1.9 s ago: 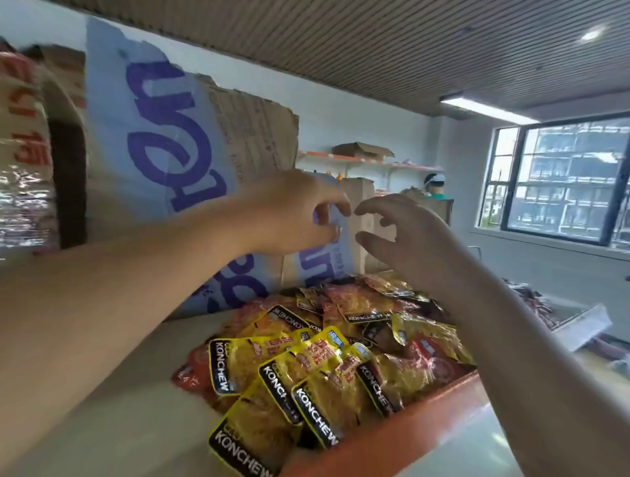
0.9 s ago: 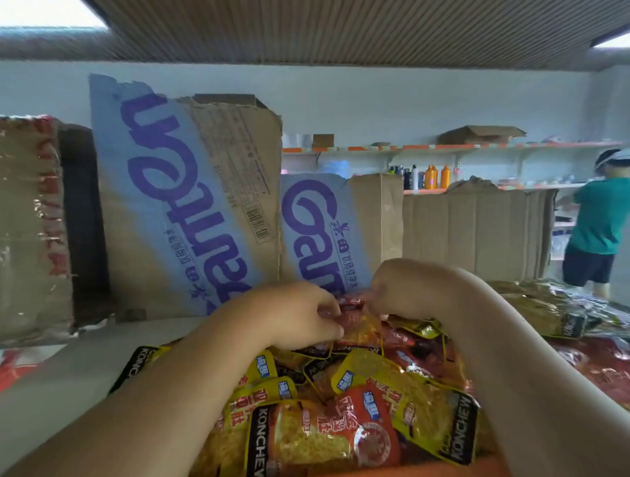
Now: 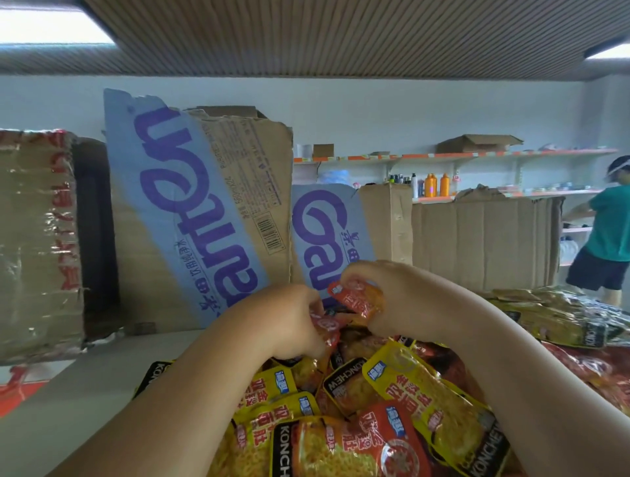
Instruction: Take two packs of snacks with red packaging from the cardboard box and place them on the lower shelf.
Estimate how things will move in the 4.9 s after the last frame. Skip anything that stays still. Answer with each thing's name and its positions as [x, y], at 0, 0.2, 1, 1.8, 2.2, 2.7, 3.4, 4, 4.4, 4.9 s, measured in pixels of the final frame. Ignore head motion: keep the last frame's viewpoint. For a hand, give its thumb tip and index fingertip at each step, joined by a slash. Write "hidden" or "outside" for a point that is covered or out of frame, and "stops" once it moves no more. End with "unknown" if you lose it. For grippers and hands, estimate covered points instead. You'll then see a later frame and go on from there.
red snack pack: [326, 328] [324, 281] [266, 174] hidden hidden outside outside outside outside outside
red snack pack: [356, 297] [364, 253] [394, 145] hidden hidden outside outside outside outside outside
left hand: [325, 349]/[323, 319] [328, 311]/[331, 266] [279, 231]/[254, 177] unknown
right hand: [364, 327]/[338, 283] [360, 285]/[352, 234] [377, 191]/[391, 131] unknown

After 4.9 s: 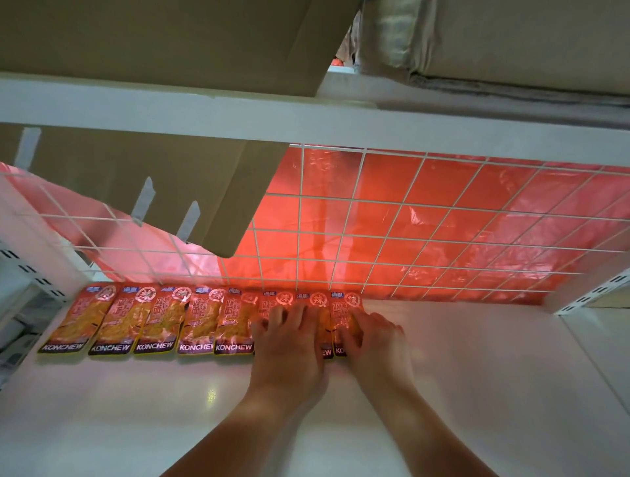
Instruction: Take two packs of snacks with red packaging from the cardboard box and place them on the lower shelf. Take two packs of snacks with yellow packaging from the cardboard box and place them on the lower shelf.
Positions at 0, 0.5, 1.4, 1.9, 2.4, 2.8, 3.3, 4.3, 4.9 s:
left hand: [317, 349]/[316, 316] [337, 334]/[342, 308] unknown
right hand: [342, 328]/[349, 322] [368, 327]/[365, 315] unknown

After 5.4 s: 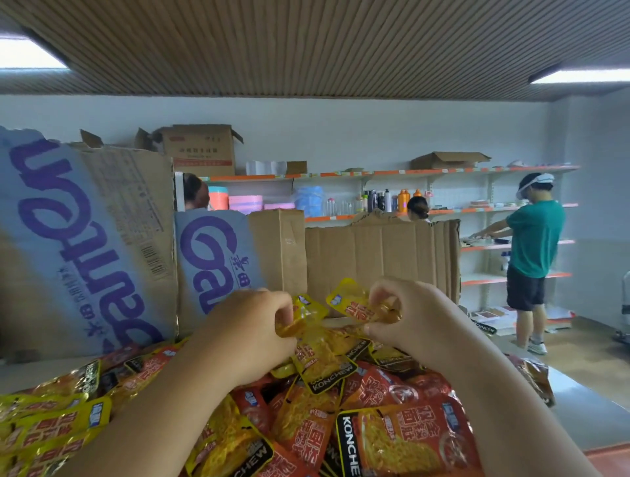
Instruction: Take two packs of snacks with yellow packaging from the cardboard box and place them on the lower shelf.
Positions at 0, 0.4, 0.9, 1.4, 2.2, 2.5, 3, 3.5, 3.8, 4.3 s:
yellow snack pack: [301, 315] [279, 228] outside hidden outside outside outside outside outside outside
yellow snack pack: [360, 304] [388, 216] [29, 251] hidden outside outside outside outside outside outside
left hand: [298, 335]/[286, 323] [281, 270]/[264, 242] outside unknown
right hand: [363, 327]/[372, 307] [373, 254]/[388, 216] [44, 322]/[60, 254] unknown

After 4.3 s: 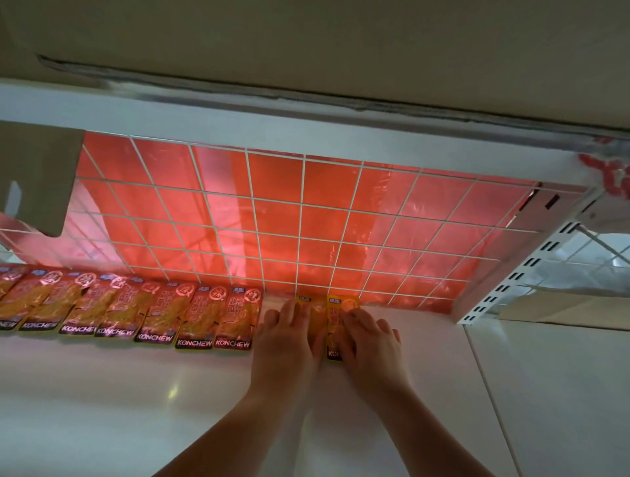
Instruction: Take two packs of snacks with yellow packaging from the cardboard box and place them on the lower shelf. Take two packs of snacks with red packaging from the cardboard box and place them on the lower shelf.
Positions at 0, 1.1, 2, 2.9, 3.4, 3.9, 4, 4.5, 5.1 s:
left hand: [320, 333]/[305, 310] [342, 306]/[334, 276] unknown
right hand: [341, 335]/[341, 315] [348, 313]/[350, 281] unknown

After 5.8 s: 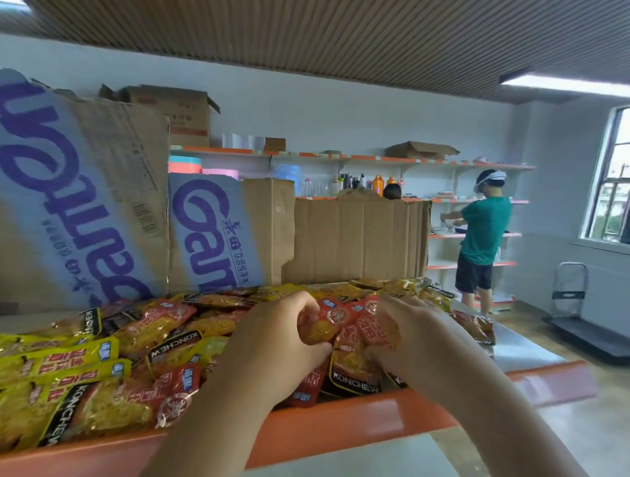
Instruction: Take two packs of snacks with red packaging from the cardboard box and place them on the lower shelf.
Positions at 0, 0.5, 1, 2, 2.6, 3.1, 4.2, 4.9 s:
red snack pack: [323, 321] [338, 281] [296, 263] hidden hidden hidden outside outside
red snack pack: [374, 323] [424, 281] [397, 250] hidden hidden hidden outside outside
left hand: [335, 341]/[322, 303] [356, 310]/[330, 272] [316, 296]/[277, 250] unknown
right hand: [361, 353]/[370, 317] [405, 313]/[429, 267] [375, 294]/[395, 246] unknown

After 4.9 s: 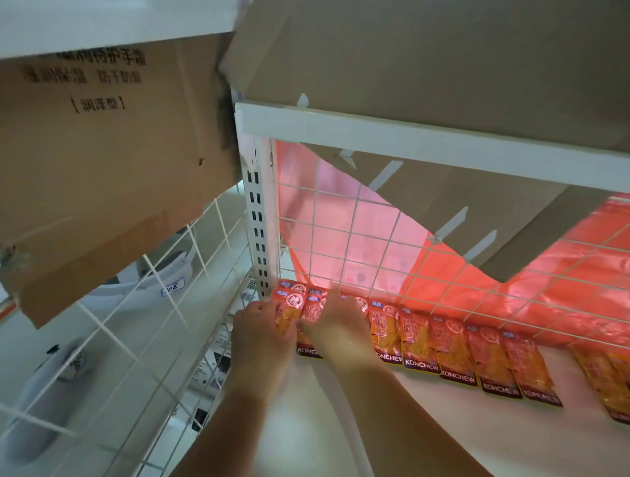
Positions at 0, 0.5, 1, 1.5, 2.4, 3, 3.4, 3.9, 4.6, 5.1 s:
left hand: [295, 318]/[279, 306] [292, 308]/[277, 298] [291, 311]/[275, 295] [293, 309]/[278, 291] [296, 308]/[277, 283] [286, 321]/[276, 302] [287, 331]/[276, 307] [263, 301]/[268, 291] [272, 302]/[274, 293] [270, 301]/[274, 297]
right hand: [297, 318]/[328, 297] [314, 322]/[326, 300] [309, 317]/[324, 301] [308, 329]/[319, 309] [308, 326]/[319, 307] [308, 328]/[320, 310] stops

